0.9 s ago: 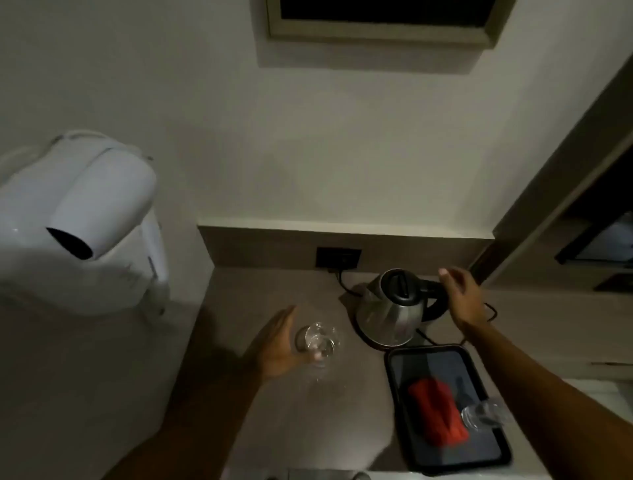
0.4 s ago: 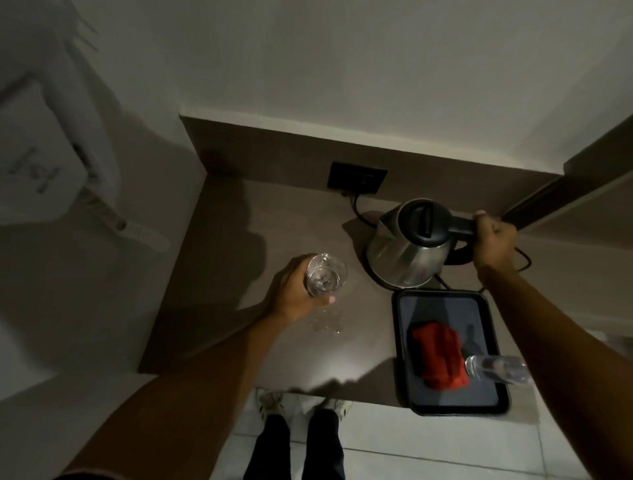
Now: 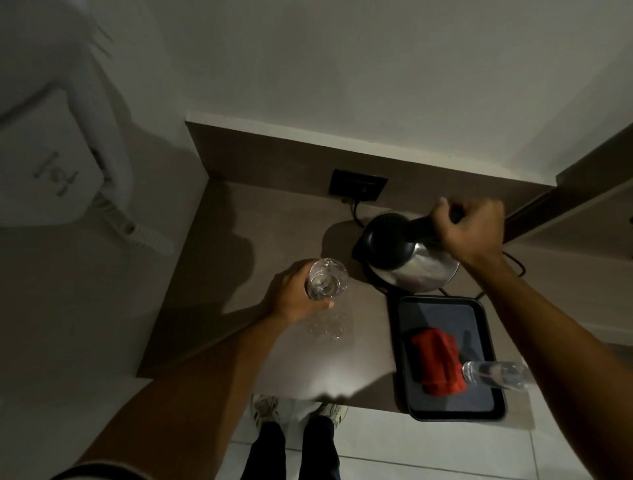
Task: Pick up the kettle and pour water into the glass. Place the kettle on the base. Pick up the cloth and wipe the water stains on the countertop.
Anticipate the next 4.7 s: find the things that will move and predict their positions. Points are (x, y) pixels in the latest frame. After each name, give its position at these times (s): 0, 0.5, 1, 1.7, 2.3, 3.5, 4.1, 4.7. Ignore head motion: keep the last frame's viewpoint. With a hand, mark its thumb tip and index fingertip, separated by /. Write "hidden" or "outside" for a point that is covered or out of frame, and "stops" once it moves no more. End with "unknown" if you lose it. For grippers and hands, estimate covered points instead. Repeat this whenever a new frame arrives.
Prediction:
steel electric kettle: (408, 253) (395, 257) (401, 256) (412, 251) (404, 253) (411, 249) (418, 248) (418, 248)
red cloth: (438, 361) (438, 361) (438, 361) (438, 361) (438, 361) (438, 361) (438, 361) (424, 346)
left hand: (338, 306)/(320, 262) (336, 305)/(319, 263) (336, 305)/(320, 264) (336, 305)/(320, 263) (335, 307)/(320, 265) (334, 306)/(321, 262) (332, 308)/(321, 265) (299, 307)/(284, 274)
right hand: (438, 197)/(438, 224) (398, 209)/(416, 233) (392, 198)/(422, 222) (400, 188)/(435, 213) (391, 196)/(425, 218) (477, 225)/(474, 238) (481, 258)/(504, 254) (419, 347)/(430, 333)

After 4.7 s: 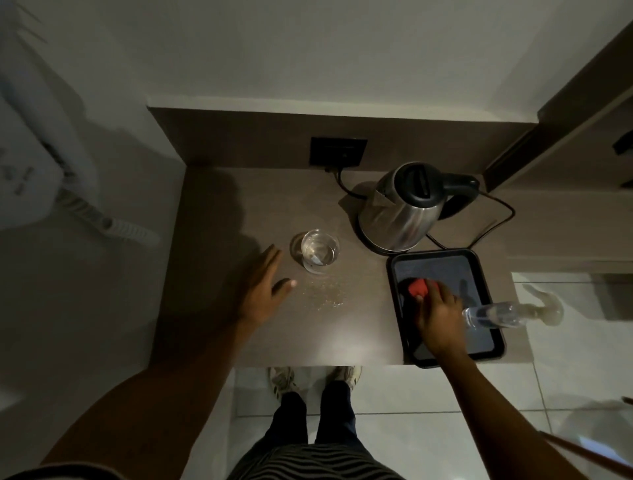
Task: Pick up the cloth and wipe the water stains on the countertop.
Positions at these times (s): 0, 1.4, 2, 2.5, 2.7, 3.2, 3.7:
red cloth: (423, 300) (279, 305) (269, 301) (328, 296) (288, 335) (325, 291) (348, 333)
left hand: (296, 280)/(277, 250) (246, 291)/(252, 265) (244, 292)/(249, 267) (242, 285)/(250, 270) (243, 282)/(248, 270) (252, 284)/(250, 270) (253, 286)/(249, 269)
right hand: (418, 301)/(427, 287) (266, 315)/(282, 297) (260, 309)/(278, 297) (320, 299)/(337, 290) (288, 349)/(280, 325) (319, 299)/(334, 286) (350, 325)/(348, 321)

